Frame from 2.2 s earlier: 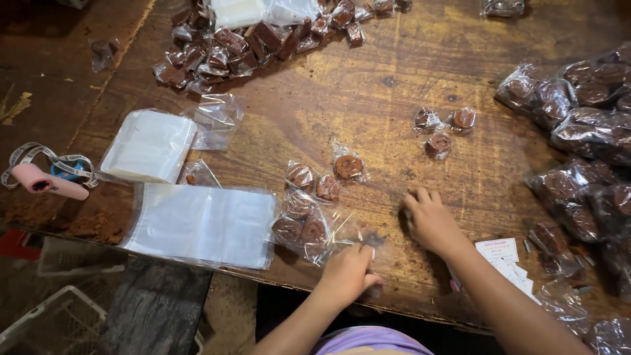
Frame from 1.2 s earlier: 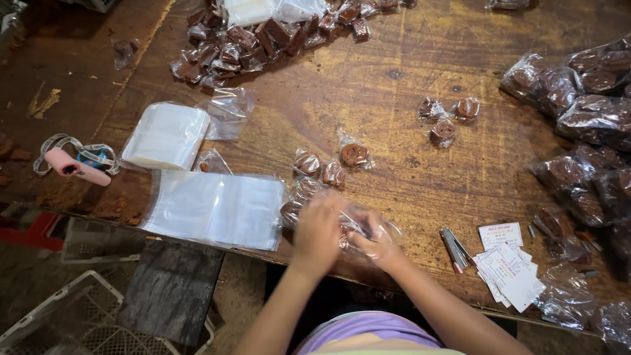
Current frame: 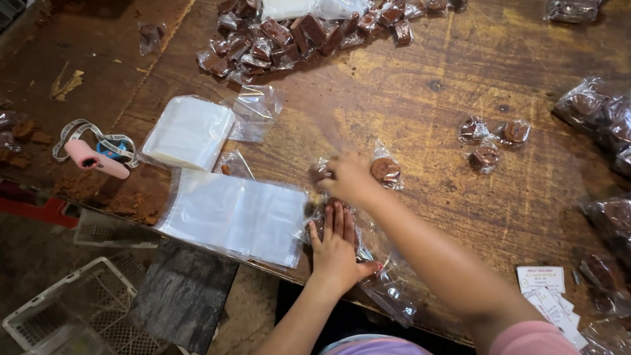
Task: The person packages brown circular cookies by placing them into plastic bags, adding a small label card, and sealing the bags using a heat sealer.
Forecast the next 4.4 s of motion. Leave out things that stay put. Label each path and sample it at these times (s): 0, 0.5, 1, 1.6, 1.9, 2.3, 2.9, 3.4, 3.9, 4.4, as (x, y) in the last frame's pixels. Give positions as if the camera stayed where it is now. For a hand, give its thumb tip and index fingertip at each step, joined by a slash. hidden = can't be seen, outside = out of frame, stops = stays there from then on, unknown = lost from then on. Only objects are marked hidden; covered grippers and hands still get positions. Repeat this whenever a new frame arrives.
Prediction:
clear plastic bag of cookies: (357, 251) (364, 248) (353, 244) (349, 238) (354, 249) (355, 248) (350, 249) (352, 242) (358, 241) (357, 242)
wrapped round brown cookie: (321, 174) (372, 166) (431, 220) (458, 234) (441, 240) (412, 267) hidden hidden hidden hidden
left hand: (382, 267)/(345, 211) (383, 265)/(346, 209) (418, 306)/(419, 303) (390, 272)/(402, 245) (399, 280)/(410, 244) (402, 288)/(416, 245) (428, 279)/(437, 245) (381, 286)/(391, 233) (388, 277)/(393, 231) (404, 277)/(390, 224)
right hand: (325, 186)/(328, 175) (378, 172)/(366, 150) (434, 231)/(428, 210) (523, 245)/(527, 238) (442, 254)/(451, 236) (426, 266)/(416, 259) (403, 253)/(411, 239) (400, 262)/(394, 242) (395, 280)/(384, 276) (532, 276)/(564, 263)

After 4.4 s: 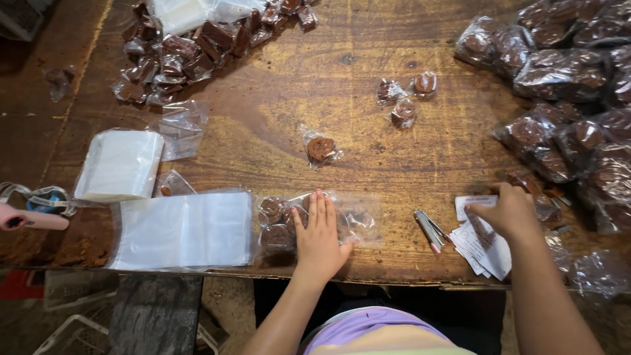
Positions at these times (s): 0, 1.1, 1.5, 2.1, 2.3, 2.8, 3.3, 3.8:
clear plastic bag of cookies: (304, 223) (307, 215) (304, 213) (302, 214) (304, 214) (310, 215) (358, 285) (357, 263)
small white label card: hidden (380, 243) (327, 220) (311, 207) (312, 209) (314, 207) hidden hidden
left hand: (354, 242)/(329, 197) (386, 262)/(358, 212) (377, 242)/(367, 215) (325, 257)/(325, 208) (323, 255)/(336, 210) (334, 243)/(342, 220) (354, 271)/(380, 267) (358, 236)/(359, 212)
right hand: (464, 207)/(489, 188) (379, 239)/(380, 239) (356, 210)/(348, 211) (338, 227)/(334, 222) (358, 235)/(340, 216) (369, 243)/(363, 243) (362, 278)/(355, 255) (364, 275)/(367, 280)

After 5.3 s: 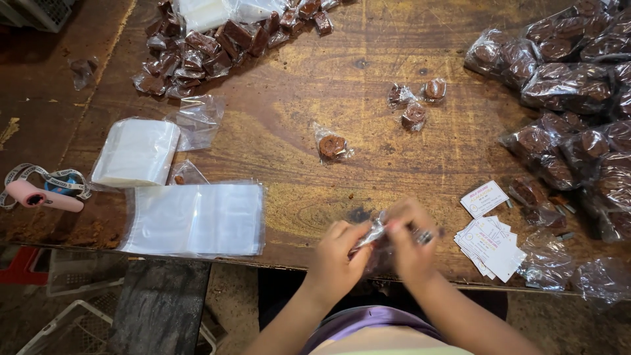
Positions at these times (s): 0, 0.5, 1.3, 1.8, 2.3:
clear plastic bag of cookies: (375, 247) (378, 251) (362, 240) (396, 240) (552, 63)
metal stapler: (421, 236) (420, 234) (433, 220) (438, 238) (444, 256)
left hand: (366, 246)/(369, 229) (385, 262)/(379, 246) (347, 240)/(337, 224) (358, 236)/(352, 215) (318, 227)/(319, 200)
right hand: (393, 219)/(398, 229) (399, 227)/(390, 239) (421, 220)/(430, 210) (416, 233)/(407, 200) (474, 182)/(470, 173)

